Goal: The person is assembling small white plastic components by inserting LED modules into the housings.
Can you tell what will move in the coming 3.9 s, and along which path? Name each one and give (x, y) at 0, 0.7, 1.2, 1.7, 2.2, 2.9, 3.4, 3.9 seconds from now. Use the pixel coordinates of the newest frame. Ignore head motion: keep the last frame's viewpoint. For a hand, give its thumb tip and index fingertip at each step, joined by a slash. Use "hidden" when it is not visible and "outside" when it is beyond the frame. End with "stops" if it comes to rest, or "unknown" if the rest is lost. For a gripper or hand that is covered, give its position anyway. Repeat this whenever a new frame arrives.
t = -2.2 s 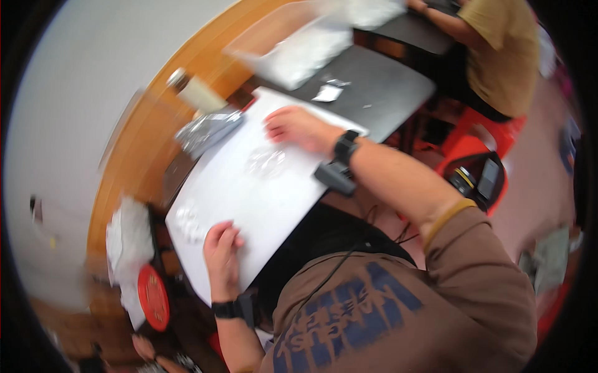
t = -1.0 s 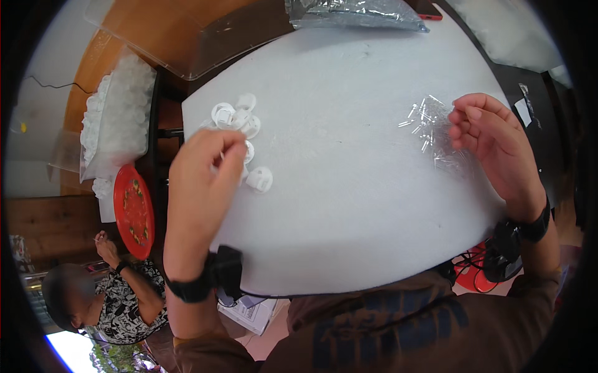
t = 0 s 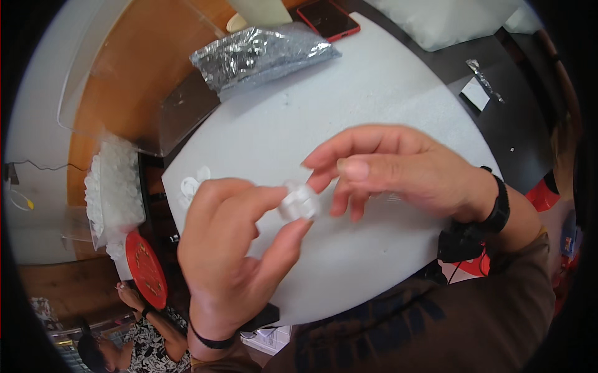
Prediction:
white round plastic housing: (300, 202) (381, 58) (377, 78) (358, 108) (356, 134) (344, 170) (343, 176) (342, 175)
clear LED with two wire leads: hidden hidden hidden hidden hidden (309, 190) (322, 193) (324, 190)
left hand: (290, 228)/(277, 198) (307, 176)/(309, 163) (299, 191)/(298, 189) (293, 197)/(294, 191) (288, 194)/(293, 174) (296, 196)/(292, 179) (314, 204)/(306, 183) (320, 201)/(306, 181)
right hand: (346, 156)/(316, 161) (402, 46)/(358, 46) (397, 58)/(359, 55) (380, 103)/(343, 84) (377, 129)/(339, 111) (367, 177)/(337, 147) stops

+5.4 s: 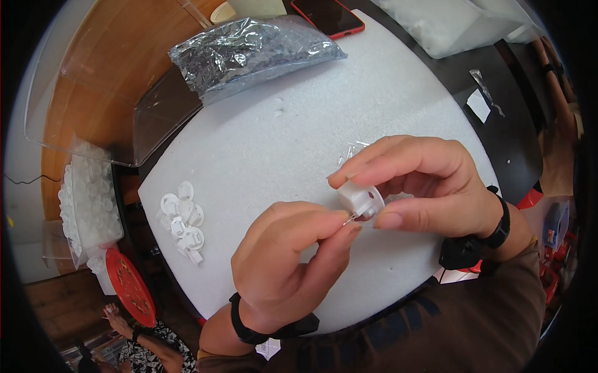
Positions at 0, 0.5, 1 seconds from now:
left hand: (349, 229)/(336, 216) (337, 228)/(338, 213) (340, 216)/(344, 205)
right hand: (386, 223)/(357, 181) (386, 227)/(350, 178) (378, 232)/(349, 180)

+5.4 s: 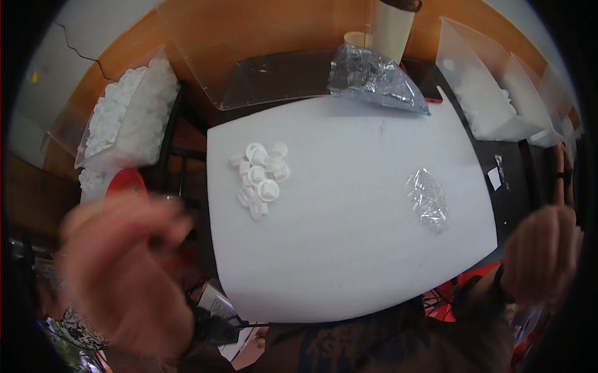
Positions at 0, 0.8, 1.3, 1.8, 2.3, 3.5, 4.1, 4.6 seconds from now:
white round plastic housing: (268, 190) (331, 153) (471, 157) (466, 121) (456, 133) (458, 143) (450, 152) (449, 153)
clear LED with two wire leads: hidden hidden hidden hidden hidden (417, 160) (431, 165) (428, 173)
left hand: (170, 241)/(155, 193) (297, 180)/(304, 155) (408, 188)/(442, 160) (399, 176)/(409, 168) (397, 177)/(403, 170) (411, 161)/(412, 150) (427, 159)/(420, 160) (421, 176)/(421, 166)
right hand: (566, 262)/(551, 263) (451, 148)/(437, 151) (462, 158)/(433, 174) (474, 120)/(453, 113) (460, 133)/(431, 124) (461, 155)/(433, 138) (452, 155)/(422, 153) (451, 155)/(421, 155)

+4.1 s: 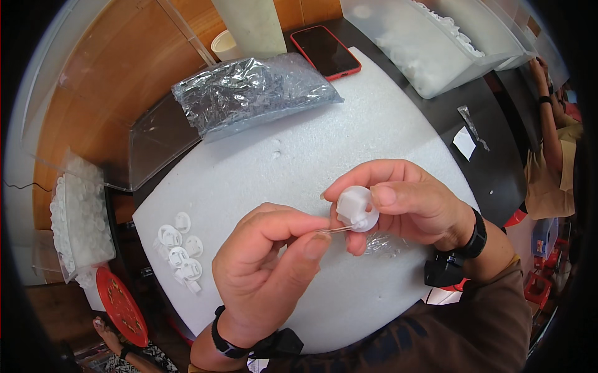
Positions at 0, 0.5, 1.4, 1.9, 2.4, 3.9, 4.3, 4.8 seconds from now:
white round plastic housing: (357, 209) (356, 212) (354, 215) (354, 216) (350, 209) (340, 214) (337, 202) (348, 214)
clear LED with two wire leads: (332, 230) (336, 234) (337, 230) (340, 232) (338, 227) (325, 222) (318, 217) (328, 231)
left hand: (316, 234)/(314, 222) (327, 240)/(319, 230) (322, 233)/(316, 232) (322, 233)/(317, 235) (322, 231)/(317, 234) (320, 230)/(316, 225) (319, 224)/(313, 216) (317, 230)/(318, 219)
right hand: (373, 187)/(325, 191) (371, 191)/(325, 197) (369, 194)/(324, 199) (367, 199)/(325, 202) (365, 206)/(331, 189) (350, 205)/(331, 210) (347, 236)/(326, 180) (354, 240)/(343, 188)

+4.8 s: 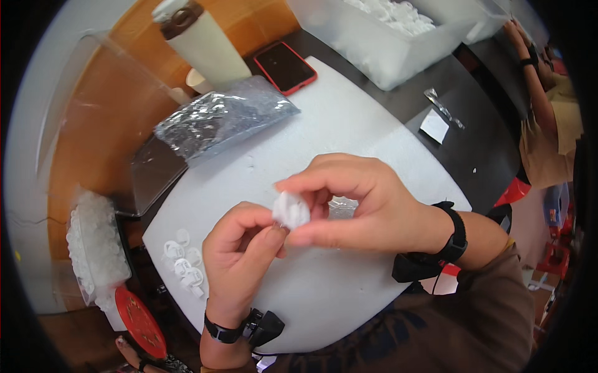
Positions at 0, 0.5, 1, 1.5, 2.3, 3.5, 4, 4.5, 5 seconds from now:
white round plastic housing: hidden (170, 256) (181, 235) (267, 246) (333, 113) (304, 169) (300, 198) (297, 205) (286, 222)
clear LED with two wire leads: hidden hidden hidden hidden hidden hidden hidden (276, 249) (263, 235)
left hand: (276, 228)/(276, 218) (256, 287)/(257, 279) (185, 235)/(179, 226) (266, 255)/(262, 219) (301, 233)/(302, 223) (280, 247)/(281, 243) (281, 250)/(282, 249) (263, 256)/(266, 244) (250, 239)/(251, 225)
right hand: (300, 232)/(286, 190) outside (341, 152)/(290, 152) (290, 207)/(272, 216) (355, 98)/(318, 87) (331, 157)/(288, 139) (333, 189)/(287, 171) (333, 202)/(290, 176) (319, 215)/(283, 196)

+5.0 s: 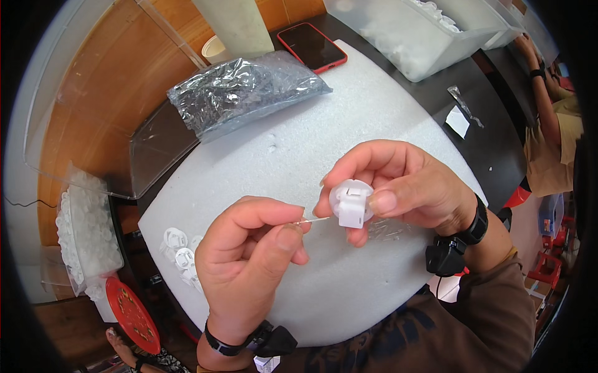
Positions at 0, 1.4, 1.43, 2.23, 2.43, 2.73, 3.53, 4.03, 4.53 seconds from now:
white round plastic housing: (352, 202) (341, 209) (341, 210) (341, 207) (342, 204) (342, 206) (337, 210) (341, 220) (339, 228)
clear LED with two wire leads: (306, 221) (323, 221) (324, 222) (330, 223) (330, 222) (327, 226) (325, 228) (322, 236) (322, 242)
left hand: (290, 226)/(289, 208) (307, 235)/(311, 221) (307, 236)/(311, 223) (309, 243)/(323, 238) (304, 244)/(324, 238) (312, 248)/(325, 235) (317, 239)/(326, 226) (316, 241)/(313, 225) (316, 242)/(319, 231)
right hand: (375, 198)/(326, 177) (369, 218)/(336, 185) (369, 217)/(337, 186) (367, 227)/(338, 181) (366, 225)/(340, 185) (365, 229)/(344, 198) (363, 232)/(340, 202) (365, 241)/(335, 196) (361, 260)/(333, 220)

